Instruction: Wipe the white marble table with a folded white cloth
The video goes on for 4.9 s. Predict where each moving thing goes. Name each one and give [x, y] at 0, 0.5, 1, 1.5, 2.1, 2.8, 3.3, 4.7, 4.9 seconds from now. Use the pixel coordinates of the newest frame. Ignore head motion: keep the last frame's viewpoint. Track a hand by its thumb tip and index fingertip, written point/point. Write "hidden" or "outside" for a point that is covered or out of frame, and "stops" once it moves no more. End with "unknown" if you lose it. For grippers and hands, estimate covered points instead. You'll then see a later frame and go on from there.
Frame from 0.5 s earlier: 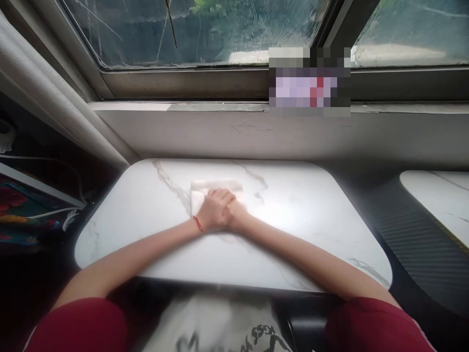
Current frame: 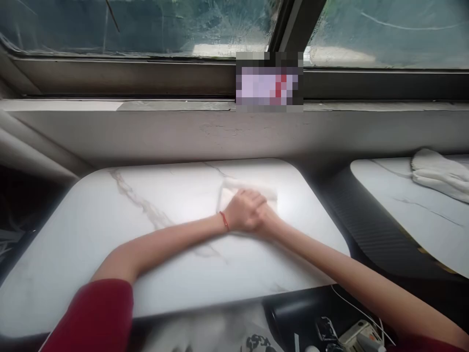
folded white cloth: [248, 203] [243, 166] [243, 168] [309, 253] [290, 187] [267, 165] [260, 183] [227, 221] [214, 200]
left hand: [264, 213]/[263, 207] [254, 158]/[256, 158] [251, 160]/[256, 163] [330, 262]/[331, 246] [304, 178]/[304, 182] [269, 147]/[278, 152] [263, 163]/[268, 169] [227, 222]/[237, 204] [213, 206]/[224, 188]

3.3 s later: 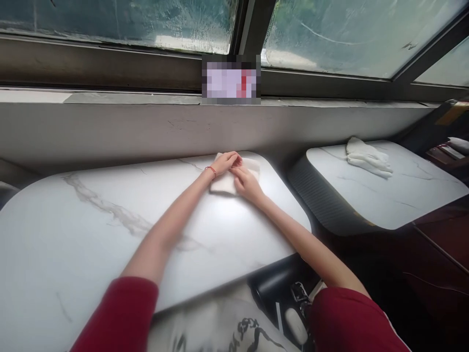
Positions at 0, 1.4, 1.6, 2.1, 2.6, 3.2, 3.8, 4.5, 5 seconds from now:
folded white cloth: [235, 176] [207, 215] [193, 197] [182, 178] [180, 174] [167, 254] [18, 320] [96, 194] [144, 253]
left hand: [236, 157]/[240, 163] [207, 217]/[216, 198] [192, 203]/[201, 184] [179, 180]/[185, 167] [176, 178]/[182, 169] [172, 265]/[187, 239] [43, 321]/[30, 287] [94, 198]/[105, 182] [142, 247]/[142, 237]
right hand: [236, 177]/[228, 172] [181, 213]/[178, 217] [171, 194]/[165, 199] [158, 168]/[157, 174] [159, 166]/[156, 170] [164, 292]/[132, 284] [67, 326]/[19, 343] [110, 207]/[94, 198] [155, 260]/[160, 265]

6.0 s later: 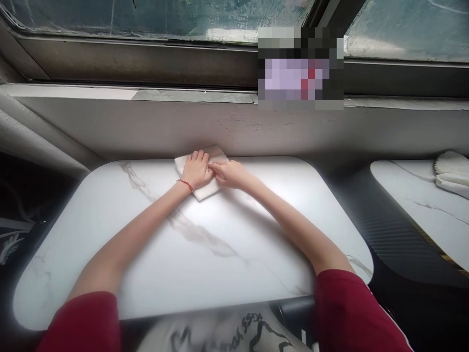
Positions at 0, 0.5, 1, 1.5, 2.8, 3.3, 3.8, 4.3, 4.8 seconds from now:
folded white cloth: [203, 172] [219, 208] [282, 256] [278, 185] [282, 173] [333, 247] [262, 209] [221, 171] [219, 278]
left hand: [210, 167]/[207, 161] [219, 201]/[220, 192] [294, 262]/[291, 238] [280, 180]/[276, 171] [276, 181]/[275, 172] [312, 248]/[310, 240] [263, 216]/[258, 221] [229, 176]/[219, 170] [210, 284]/[200, 287]
right hand: [217, 173]/[212, 172] [225, 199]/[226, 200] [302, 254]/[303, 265] [280, 178]/[277, 180] [270, 164]/[274, 165] [338, 231]/[331, 246] [273, 207]/[271, 212] [236, 181]/[229, 170] [225, 296]/[235, 300]

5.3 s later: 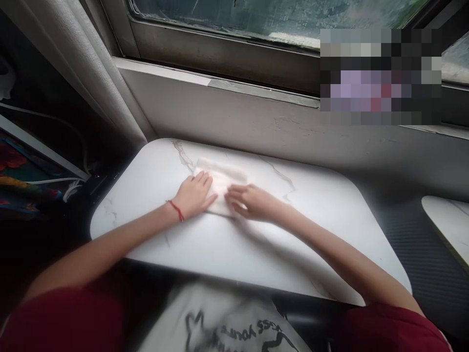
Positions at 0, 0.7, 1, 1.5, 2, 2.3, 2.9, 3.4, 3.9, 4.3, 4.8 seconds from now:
folded white cloth: [219, 189] [151, 173] [159, 228] [237, 161] [233, 240] [258, 237] [265, 170] [332, 243] [361, 208] [303, 176] [351, 237]
left hand: [216, 193]/[211, 181] [144, 182]/[140, 181] [165, 235]/[150, 238] [233, 168]/[229, 158] [215, 247]/[220, 233] [240, 245]/[245, 232] [249, 179]/[253, 168] [305, 241]/[301, 236] [347, 217]/[347, 203] [288, 182]/[289, 176] [333, 243]/[332, 226]
right hand: [232, 203]/[226, 203] [172, 181]/[167, 179] [182, 235]/[184, 233] [250, 180]/[243, 170] [262, 258]/[247, 244] [293, 261]/[274, 245] [289, 176]/[277, 176] [358, 241]/[346, 247] [396, 221]/[378, 221] [330, 186]/[317, 184] [387, 244]/[374, 246]

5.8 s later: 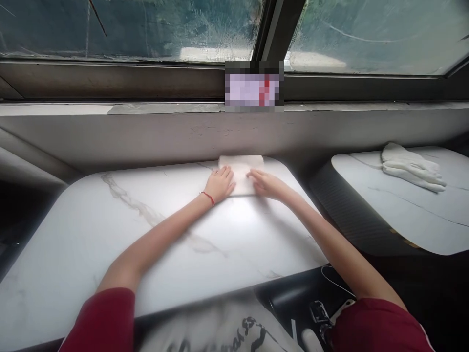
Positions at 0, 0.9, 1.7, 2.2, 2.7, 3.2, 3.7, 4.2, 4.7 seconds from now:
folded white cloth: [241, 175] [258, 245] [220, 180] [215, 204] [195, 249] [158, 211] [147, 195] [137, 204] [112, 244]
left hand: [235, 182]/[234, 175] [261, 261]/[249, 246] [216, 186]/[214, 172] [213, 209]/[210, 198] [188, 254]/[187, 238] [151, 213]/[154, 199] [139, 200]/[139, 188] [126, 204]/[127, 208] [123, 255]/[123, 231]
right hand: [257, 183]/[247, 176] [274, 246]/[268, 252] [220, 185]/[216, 173] [219, 208]/[212, 198] [193, 256]/[188, 242] [159, 212]/[159, 207] [155, 192]/[147, 188] [147, 205]/[145, 200] [130, 265]/[127, 252]

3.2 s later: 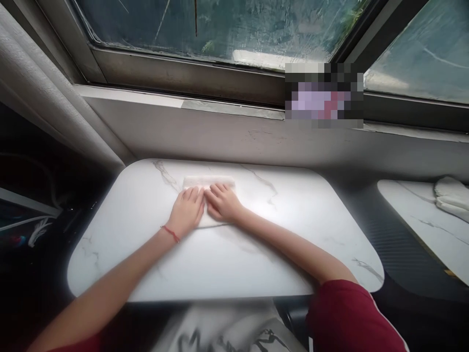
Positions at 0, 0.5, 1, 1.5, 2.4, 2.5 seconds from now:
folded white cloth: [208, 201] [197, 184] [189, 191] [172, 224] [162, 191] [169, 185]
left hand: [203, 202]/[204, 189] [192, 188]/[189, 176] [183, 190]/[178, 193] [181, 236]/[179, 214] [163, 195]/[160, 182] [177, 189]/[171, 175]
right hand: [209, 202]/[207, 198] [206, 182]/[198, 178] [198, 194]/[194, 189] [186, 246]/[181, 234] [171, 219]/[163, 199] [183, 207]/[175, 192]

